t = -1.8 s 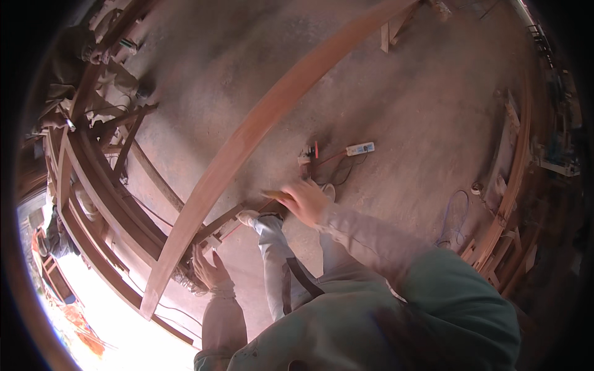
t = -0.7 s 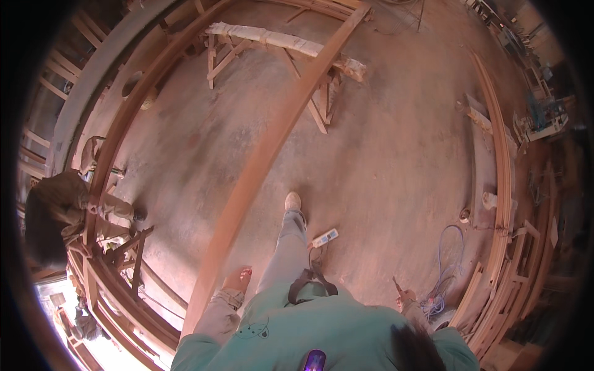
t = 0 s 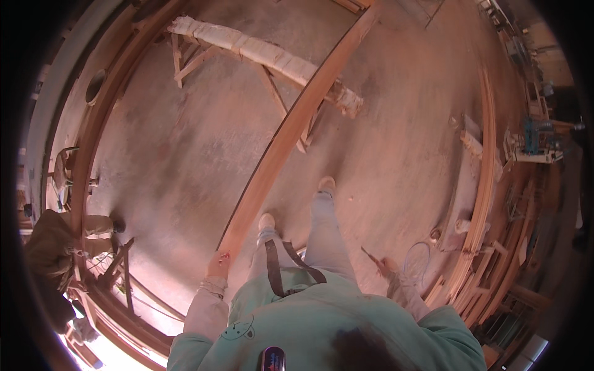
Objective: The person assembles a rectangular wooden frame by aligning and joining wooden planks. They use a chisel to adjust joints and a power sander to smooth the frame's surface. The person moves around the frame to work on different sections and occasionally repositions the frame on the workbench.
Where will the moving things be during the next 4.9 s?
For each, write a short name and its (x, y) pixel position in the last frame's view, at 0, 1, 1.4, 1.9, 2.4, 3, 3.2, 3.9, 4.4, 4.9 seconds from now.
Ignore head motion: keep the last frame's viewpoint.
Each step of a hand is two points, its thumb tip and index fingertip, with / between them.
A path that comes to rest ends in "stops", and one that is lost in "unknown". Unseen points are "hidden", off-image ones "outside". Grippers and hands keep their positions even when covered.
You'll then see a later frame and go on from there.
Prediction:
wooden-handled chisel: (371, 257) (374, 83) (336, 26) (337, 30) (340, 29) (364, 90) (380, 101) (287, 179) (224, 238) (254, 302)
large rectangular wooden frame: (255, 195) (292, 158) (309, 134) (296, 167) (289, 194) (197, 273) stops
left hand: (224, 257)/(225, 251) (270, 128)/(265, 126) (276, 116)/(271, 122) (286, 108)/(282, 110) (291, 100)/(287, 106) (312, 182)/(304, 187) (386, 278)/(386, 277) (372, 283)/(373, 281) (342, 314)/(341, 311) (335, 356)/(335, 353)
right hand: (375, 262)/(378, 266) (385, 89)/(386, 92) (343, 29)/(344, 28) (347, 33)/(348, 33) (348, 31)/(350, 32) (376, 85)/(379, 85) (380, 103)/(388, 99) (290, 173)/(292, 163) (225, 235)/(229, 223) (252, 304)/(254, 293)

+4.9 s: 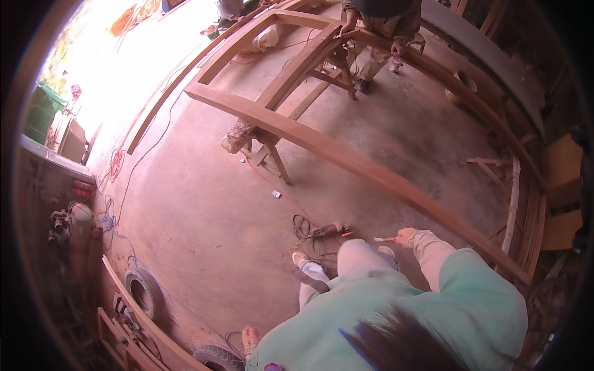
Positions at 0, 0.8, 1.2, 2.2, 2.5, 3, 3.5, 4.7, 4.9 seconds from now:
wooden-handled chisel: (386, 239) (347, 151) (319, 125) (323, 129) (323, 125) (323, 125) (322, 128) (313, 133) (330, 114)
large rectangular wooden frame: (327, 148) (327, 148) (307, 197) (288, 201) (285, 199) (284, 199) (282, 200) (277, 202) (282, 206)
left hand: (249, 325)/(249, 323) (201, 273)/(201, 275) (220, 105)/(220, 104) (243, 101)/(240, 102) (243, 101)/(242, 102) (243, 101)/(243, 102) (243, 102)/(242, 104) (239, 110)/(236, 114) (241, 108)/(239, 111)
right hand: (392, 238)/(399, 240) (346, 158)/(353, 167) (317, 130)/(322, 138) (318, 131)/(321, 138) (318, 128)/(321, 135) (318, 128)/(321, 134) (318, 132)/(321, 136) (311, 137)/(315, 141) (327, 114)/(326, 124)

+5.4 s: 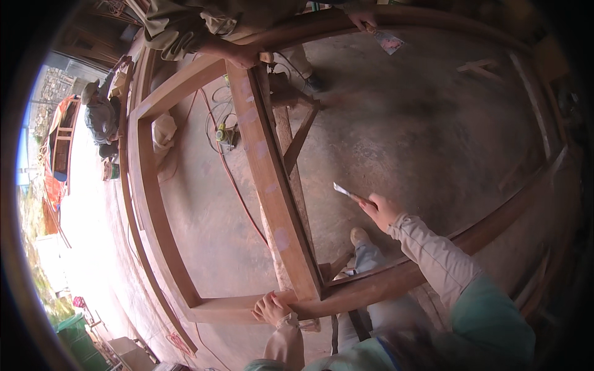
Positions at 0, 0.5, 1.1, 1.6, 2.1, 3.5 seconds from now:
wooden-handled chisel: (353, 196) (434, 220) (431, 221) (429, 219) (430, 216) (426, 352)
large rectangular wooden frame: (376, 287) (378, 285) (380, 285) (378, 285) (388, 274) (377, 145)
left hand: (274, 295)/(272, 294) (269, 294)/(268, 293) (269, 293)/(269, 292) (266, 293)/(267, 292) (258, 285)/(257, 282) (296, 364)/(296, 358)
right hand: (366, 204)/(376, 208) (433, 232)/(435, 238) (431, 232)/(434, 238) (430, 231)/(433, 238) (431, 229)/(430, 235) (424, 354)/(424, 353)

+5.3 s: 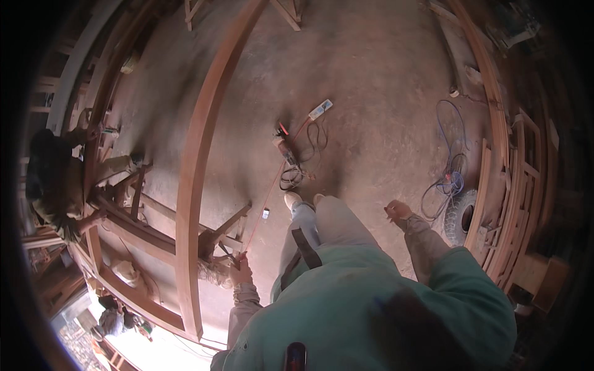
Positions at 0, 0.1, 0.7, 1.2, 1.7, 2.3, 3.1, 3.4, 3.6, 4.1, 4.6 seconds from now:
wooden-handled chisel: (229, 255) (218, 246) (211, 207) (248, 209) (251, 217) (246, 265) (280, 283) (292, 284) (302, 296) hidden hidden
corded power sander with orange disc: (285, 148) (285, 148) (285, 148) (285, 148) (285, 148) (285, 148) (293, 145) (316, 160) (334, 183) (287, 341) outside
left hand: (244, 258)/(244, 254) (230, 244)/(230, 241) (224, 209)/(225, 208) (257, 213)/(260, 216) (261, 217)/(264, 223) (255, 266)/(259, 268) (287, 282)/(289, 282) (300, 287)/(297, 283) (311, 295)/(304, 290) (307, 331)/(304, 315) outside
right hand: (386, 208)/(389, 210) (380, 214)/(382, 216) (361, 158)/(364, 162) (326, 120)/(328, 127) (327, 126)/(330, 133) (325, 141)/(330, 146) (300, 161)/(306, 153) (339, 174)/(337, 169) (364, 195)/(361, 186) (323, 323)/(306, 311) outside

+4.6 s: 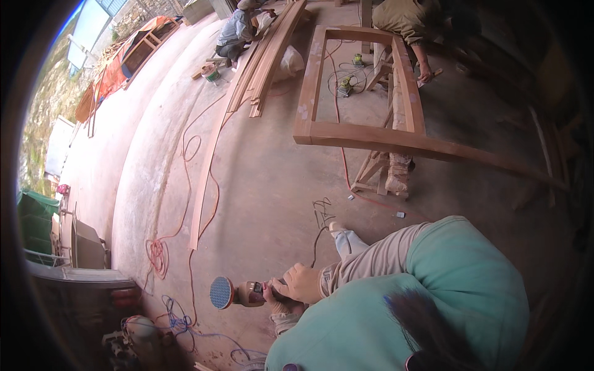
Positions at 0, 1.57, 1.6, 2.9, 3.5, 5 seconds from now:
wooden-handled chisel: hidden (188, 14) (192, 11) outside outside outside
corded power sander with orange disc: (255, 294) (168, 23) (173, 20) outside outside outside
left hand: (262, 285)/(275, 277) (175, 25)/(180, 25) (179, 23)/(183, 23) outside outside outside
right hand: (291, 293)/(274, 279) (282, 49)/(285, 51) (284, 43)/(285, 45) outside outside (419, 2)/(429, 3)

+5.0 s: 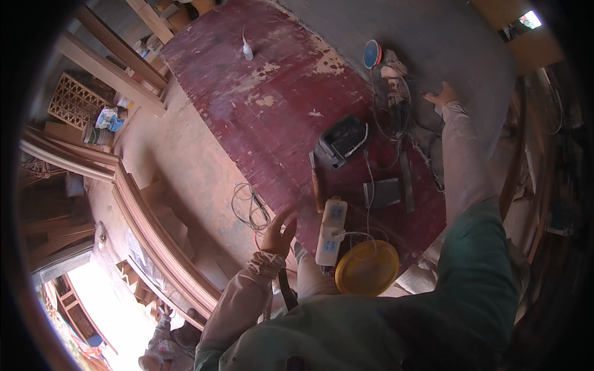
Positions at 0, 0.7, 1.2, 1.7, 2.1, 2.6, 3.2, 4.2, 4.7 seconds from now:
left hand: (292, 223)/(291, 209) (231, 296)/(234, 288) (245, 319)/(247, 313) (267, 339)/(266, 332) (296, 343)/(294, 335) (302, 320)/(298, 311) (299, 319)/(294, 307) outside outside
right hand: (423, 96)/(441, 83) (430, 267)/(438, 262) (328, 359)/(333, 356) (345, 369)/(345, 368) (338, 365)/(338, 363) (333, 365)/(331, 363) (324, 370)/(324, 368) outside outside

